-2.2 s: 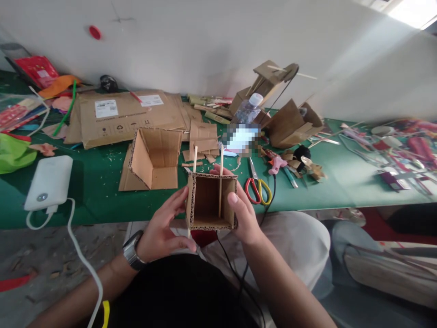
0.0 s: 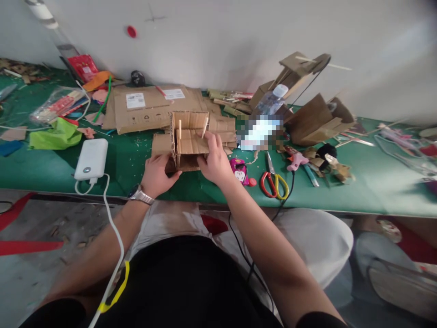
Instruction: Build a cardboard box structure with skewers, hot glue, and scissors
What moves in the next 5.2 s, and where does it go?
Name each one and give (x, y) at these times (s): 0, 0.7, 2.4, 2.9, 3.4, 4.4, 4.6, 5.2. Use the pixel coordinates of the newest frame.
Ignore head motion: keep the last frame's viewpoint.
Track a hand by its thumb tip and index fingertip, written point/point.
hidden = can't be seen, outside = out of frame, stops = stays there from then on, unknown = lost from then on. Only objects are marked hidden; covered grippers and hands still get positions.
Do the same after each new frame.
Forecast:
small cardboard box with two skewers: (192, 149) (193, 149) (191, 147) (190, 149) (183, 136) (184, 141) (183, 137) (185, 155)
cardboard corner frame with flat base: (178, 138) (185, 134) (187, 131) (183, 121) (167, 112) (171, 112) (171, 112) (177, 137)
left hand: (179, 171)/(173, 156) (189, 165)/(170, 120) (194, 159)/(177, 115) (189, 138)/(175, 93) (169, 121)/(157, 79) unknown
right hand: (201, 157)/(197, 134) (202, 160)/(199, 137) (201, 149)/(197, 136) (216, 141)/(204, 124) (213, 153)/(206, 132) (197, 102)/(191, 87) (192, 100)/(189, 82) (196, 137)/(194, 130)

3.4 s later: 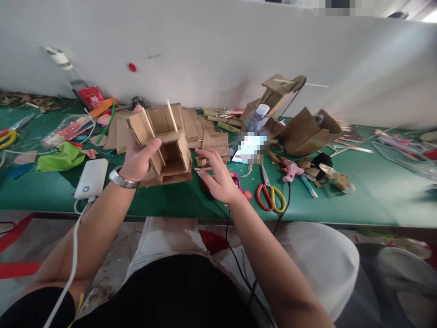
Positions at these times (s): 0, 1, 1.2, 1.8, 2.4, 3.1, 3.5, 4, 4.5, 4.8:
small cardboard box with two skewers: (172, 155) (175, 158) (174, 155) (176, 172) stops
cardboard corner frame with flat base: (157, 135) (162, 133) (163, 133) (169, 155) stops
right hand: (201, 169)/(194, 151) (184, 125)/(179, 112) (181, 123)/(178, 108) (185, 156)/(183, 149) (199, 160)/(197, 161) (192, 168)/(191, 170) (184, 168)/(192, 166) (183, 168)/(193, 167) (185, 168)/(193, 162) (184, 169)/(192, 163)

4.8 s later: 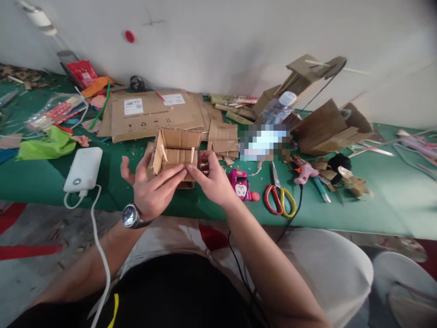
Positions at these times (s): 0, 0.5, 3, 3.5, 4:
left hand: (178, 180)/(188, 171) (176, 176)/(189, 165) (175, 187)/(165, 145) (179, 178)/(171, 143) (180, 176)/(171, 143)
right hand: (188, 166)/(196, 158) (191, 155)/(191, 145) (194, 149)/(186, 137) stops

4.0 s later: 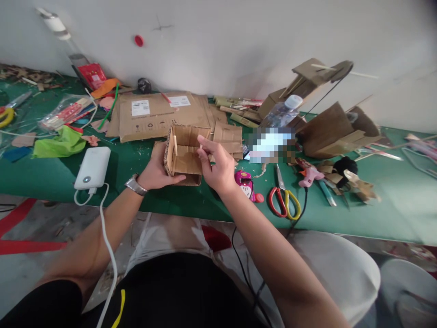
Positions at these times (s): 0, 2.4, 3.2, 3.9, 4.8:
small cardboard box with two skewers: (187, 164) (201, 172) (210, 165) (194, 166) (215, 160)
cardboard corner frame with flat base: (179, 143) (186, 152) (185, 152) (181, 140) (200, 142)
left hand: (185, 177)/(178, 144) (194, 192)/(193, 142) (191, 206)/(172, 183) (170, 178)/(160, 150) (178, 179)/(175, 155)

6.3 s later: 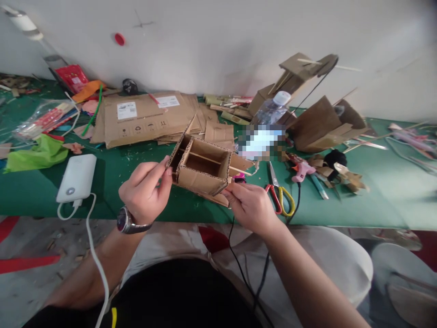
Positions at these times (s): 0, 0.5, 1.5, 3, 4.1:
small cardboard box with two skewers: (203, 169) (202, 169) (201, 168) (202, 168) (194, 165)
left hand: (166, 171)/(172, 162) (165, 172)/(170, 164) (167, 174)/(171, 164) (179, 185)/(172, 141) (168, 177)/(171, 144)
right hand: (224, 189)/(226, 199) (223, 190)/(225, 202) (222, 189)/(226, 203) (214, 188)/(220, 174) (202, 186)/(208, 170)

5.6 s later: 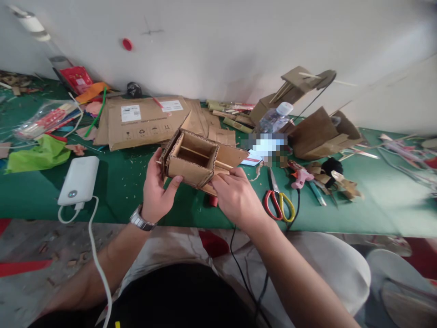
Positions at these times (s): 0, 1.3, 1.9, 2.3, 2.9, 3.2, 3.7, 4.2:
small cardboard box with two skewers: (193, 159) (189, 160) (185, 173) (192, 180) (194, 181) (189, 172) stops
cardboard corner frame with flat base: (179, 144) (169, 143) (170, 144) (172, 151) (172, 152) (169, 146) (176, 152) (174, 152)
left hand: (182, 178)/(162, 147) (165, 180)/(160, 169) (181, 197)/(155, 156) (184, 204)/(161, 165) (184, 205)/(166, 169) (179, 195)/(160, 164) (172, 184)/(165, 169) (170, 183)/(164, 170)
right hand: (220, 182)/(212, 192) (212, 179)/(202, 178) (210, 193)/(208, 167) (221, 192)/(210, 166) (222, 190)/(207, 172) (220, 184)/(214, 191) (213, 187)/(209, 189) (211, 185)/(208, 187)

